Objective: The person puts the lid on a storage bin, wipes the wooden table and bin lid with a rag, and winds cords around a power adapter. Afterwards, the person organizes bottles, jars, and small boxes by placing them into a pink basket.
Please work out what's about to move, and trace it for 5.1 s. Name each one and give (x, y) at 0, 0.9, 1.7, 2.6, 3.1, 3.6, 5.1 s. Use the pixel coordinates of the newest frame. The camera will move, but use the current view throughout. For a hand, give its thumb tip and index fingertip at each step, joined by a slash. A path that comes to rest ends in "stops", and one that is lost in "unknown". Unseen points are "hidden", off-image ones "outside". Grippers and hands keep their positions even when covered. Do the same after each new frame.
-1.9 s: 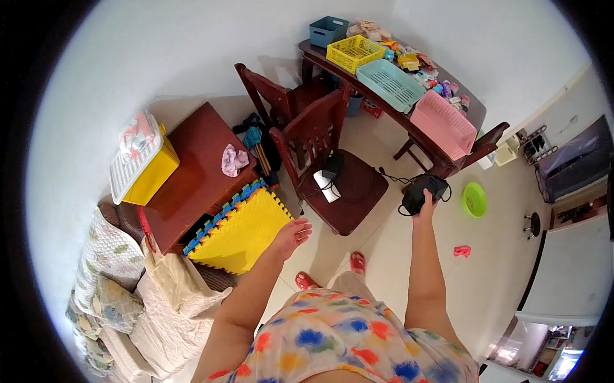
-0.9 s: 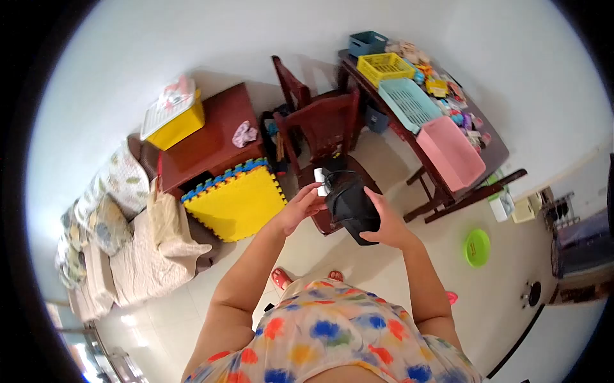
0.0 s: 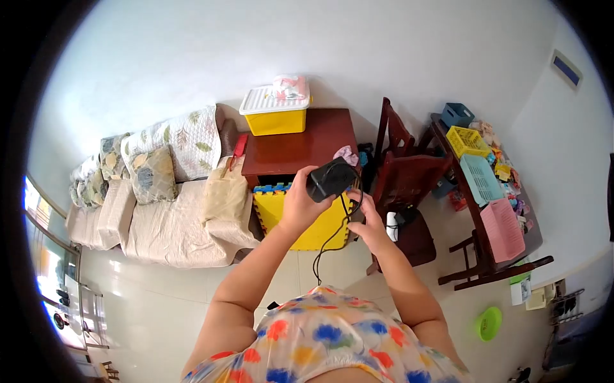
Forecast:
black power adapter with cords: (332, 179) (305, 177) (342, 144) (285, 119) (331, 170) (290, 129) (303, 144)
left hand: (330, 196)/(314, 168) (307, 162)/(303, 147) (317, 171)/(315, 168) (274, 143)/(266, 145) (302, 183)/(305, 182) (265, 153)/(273, 153) (271, 167)/(284, 168)
right hand: (349, 222)/(350, 196) (327, 177)/(335, 157) (364, 151)/(364, 147) (354, 189)/(353, 176) (344, 155)/(340, 151) (346, 194)/(346, 194) (338, 185)/(336, 180)

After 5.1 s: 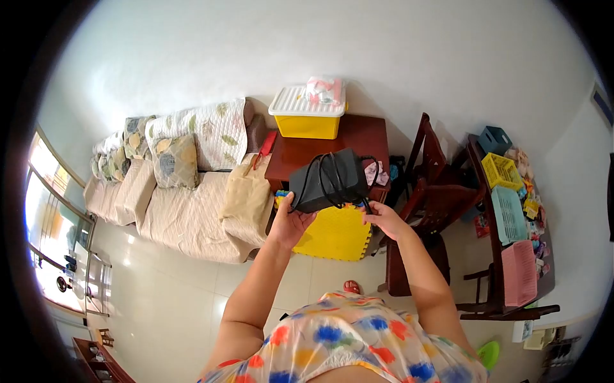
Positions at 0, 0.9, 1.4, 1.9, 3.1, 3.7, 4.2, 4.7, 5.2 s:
black power adapter with cords: (328, 181) (327, 204) (322, 198) (344, 158) (352, 120) stops
left hand: (292, 194)/(305, 196) (321, 230)/(305, 221) (302, 213)/(288, 205) (335, 161)/(328, 162) (332, 160)/(336, 164) (337, 157)/(339, 158) (378, 209)/(381, 209) (400, 248)/(400, 249) (393, 251)/(392, 253)
right hand: (363, 218)/(361, 212) (334, 213)/(332, 210) (324, 203)/(333, 200) (352, 160)/(358, 162) (352, 125)/(361, 124) (366, 158)/(370, 161) (401, 226)/(404, 228) (423, 250)/(433, 255) (420, 234)/(436, 241)

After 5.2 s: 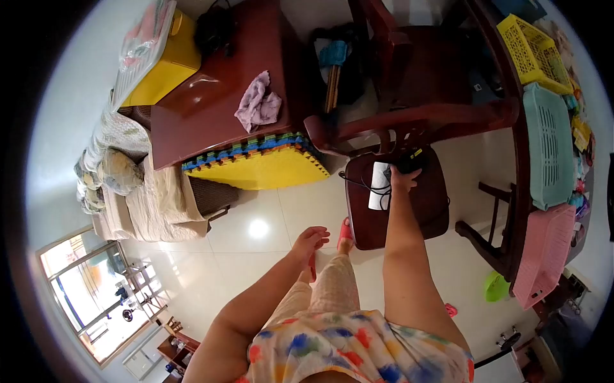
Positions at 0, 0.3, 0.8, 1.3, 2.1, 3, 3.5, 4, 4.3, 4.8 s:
black power adapter with yellow label: (407, 162) (414, 174) (387, 283) (254, 324) (219, 315) (134, 320) (159, 355) (153, 357) (155, 351) (139, 339)
left hand: (322, 232)/(325, 230) (319, 234)/(324, 231) (282, 256)/(291, 245) (163, 329)/(169, 315) (160, 306)/(162, 283) (115, 319)/(114, 294) (164, 365)/(143, 332) (128, 359)/(115, 345) (134, 341)/(133, 308) (122, 326)/(135, 314)
right hand: (390, 164)/(421, 170) (407, 179)/(424, 184) (371, 305)/(408, 282) (245, 339)/(280, 324) (228, 330)/(236, 319) (203, 359)/(201, 357) (177, 370)/(146, 379) (171, 367)/(148, 351) outside/(160, 357) outside/(167, 361)

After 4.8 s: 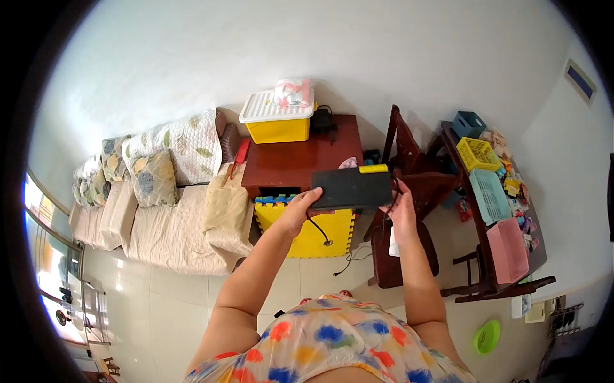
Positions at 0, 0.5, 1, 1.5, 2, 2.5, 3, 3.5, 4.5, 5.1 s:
black power adapter with yellow label: (351, 189) (344, 152) (291, 156) (335, 213) (330, 176) (309, 161) (327, 200) (339, 205) (312, 175) (319, 191)
left hand: (317, 188)/(327, 192) (311, 166)/(327, 169) (278, 171)/(271, 170) (305, 207)/(305, 201) (294, 181)/(307, 183) (282, 174)/(289, 176) (306, 195)/(303, 193) (303, 193)/(318, 201) (282, 183)/(294, 186) (294, 194)/(296, 196)
right hand: (407, 194)/(395, 181) (326, 247)/(330, 225) (354, 243)/(354, 230) (363, 185)/(365, 182) (361, 199)/(356, 199) (354, 222)/(353, 208) (351, 210)/(353, 204) (355, 174)/(353, 176) (352, 228)/(350, 216) (361, 201)/(361, 193)

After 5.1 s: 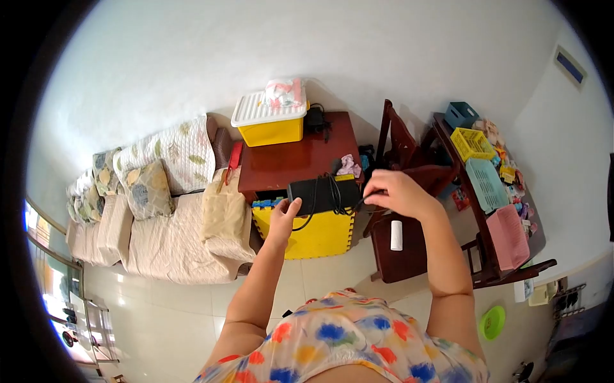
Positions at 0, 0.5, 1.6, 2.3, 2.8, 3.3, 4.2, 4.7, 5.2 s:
black power adapter with yellow label: (324, 194) (335, 207) (317, 181) (355, 209) (361, 179) (365, 168) (341, 129) (342, 114) (336, 116)
left hand: (298, 199)/(299, 200) (299, 206)/(314, 210) (289, 193)/(294, 195) (318, 210)/(334, 210) (343, 198)/(350, 194) (355, 180)/(340, 179) (329, 126)/(325, 132) (323, 165)/(310, 151) (322, 166)/(310, 150)
right hand: (370, 202)/(370, 194) (359, 168)/(361, 166) (380, 225)/(375, 220) (377, 176)/(371, 177) (381, 190)/(378, 175) (371, 164)/(374, 161) (343, 130)/(350, 129) (342, 116)/(349, 115) (338, 118)/(345, 119)

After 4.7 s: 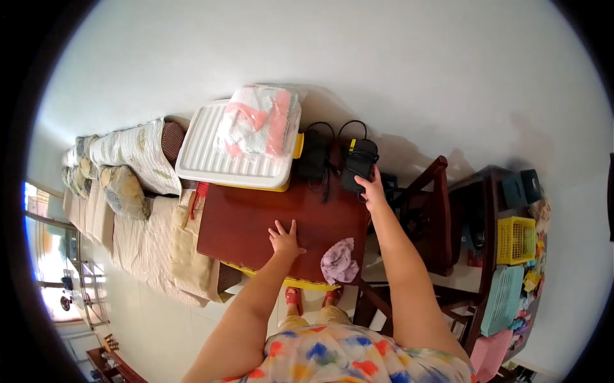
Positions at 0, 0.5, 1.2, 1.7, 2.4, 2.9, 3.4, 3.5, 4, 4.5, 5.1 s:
black power adapter with yellow label: (359, 166) (351, 155) stops
white cylindrical roll: (381, 315) (381, 315) (381, 315) (381, 315) (381, 315) (380, 310) (371, 326) (364, 330) (317, 288) (283, 208) (274, 198)
left hand: (305, 253)/(293, 221) (304, 252)/(294, 219) (304, 253)/(293, 220) (311, 248)/(303, 227) (347, 334)/(350, 331) (343, 339)/(344, 337) (351, 337)/(353, 330) (350, 332)/(349, 321) (314, 301)/(317, 290) (275, 231)/(286, 216) (264, 212)/(271, 205)
right hand: (356, 178)/(372, 166) (352, 164)/(365, 161) (356, 181)/(376, 177) (367, 287)/(371, 277) (371, 339)/(377, 336) (369, 321)/(373, 312) (367, 337)/(366, 330) (363, 344)/(360, 335) (309, 309)/(325, 291) (318, 273)/(328, 260) (326, 273)/(331, 263)

